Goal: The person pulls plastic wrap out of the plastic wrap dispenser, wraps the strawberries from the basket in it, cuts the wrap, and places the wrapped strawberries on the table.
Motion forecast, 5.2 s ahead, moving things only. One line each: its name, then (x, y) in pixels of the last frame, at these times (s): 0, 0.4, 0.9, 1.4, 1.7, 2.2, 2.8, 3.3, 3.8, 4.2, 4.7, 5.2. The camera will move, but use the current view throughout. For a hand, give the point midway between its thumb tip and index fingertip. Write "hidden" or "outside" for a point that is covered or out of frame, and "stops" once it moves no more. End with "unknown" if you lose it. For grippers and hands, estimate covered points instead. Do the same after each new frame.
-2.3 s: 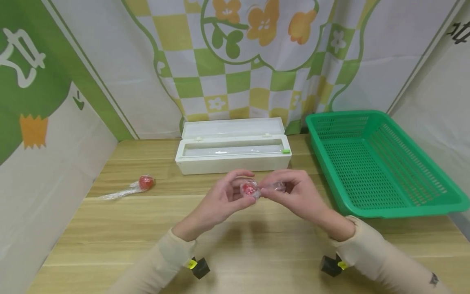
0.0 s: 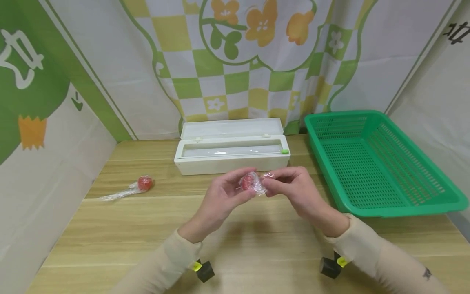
left hand: (250, 180) (252, 180) (250, 178) (250, 181) (247, 179) (249, 181) (248, 179) (247, 179) (247, 179) (243, 180) (247, 188) (245, 193)
right hand: (255, 181) (254, 182) (256, 182) (251, 184) (250, 183) (255, 180) (252, 182) (250, 187) (247, 186) (246, 190) stops

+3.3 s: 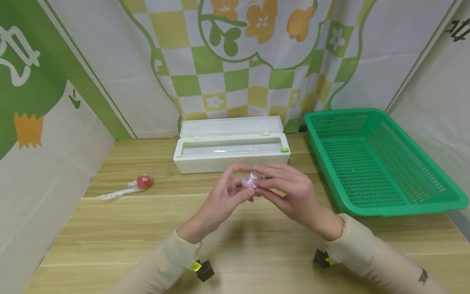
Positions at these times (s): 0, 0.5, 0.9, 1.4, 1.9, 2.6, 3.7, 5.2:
plastic-wrapped red strawberry: (250, 181) (248, 183) (249, 190) (253, 189) (250, 191) (244, 194) (168, 172) (163, 186)
left hand: (246, 178) (246, 178) (243, 179) (246, 187) (244, 192) (240, 194) (160, 171) (153, 183)
right hand: (249, 186) (246, 185) (245, 189) (244, 190) (244, 191) (238, 195) (257, 154) (259, 161)

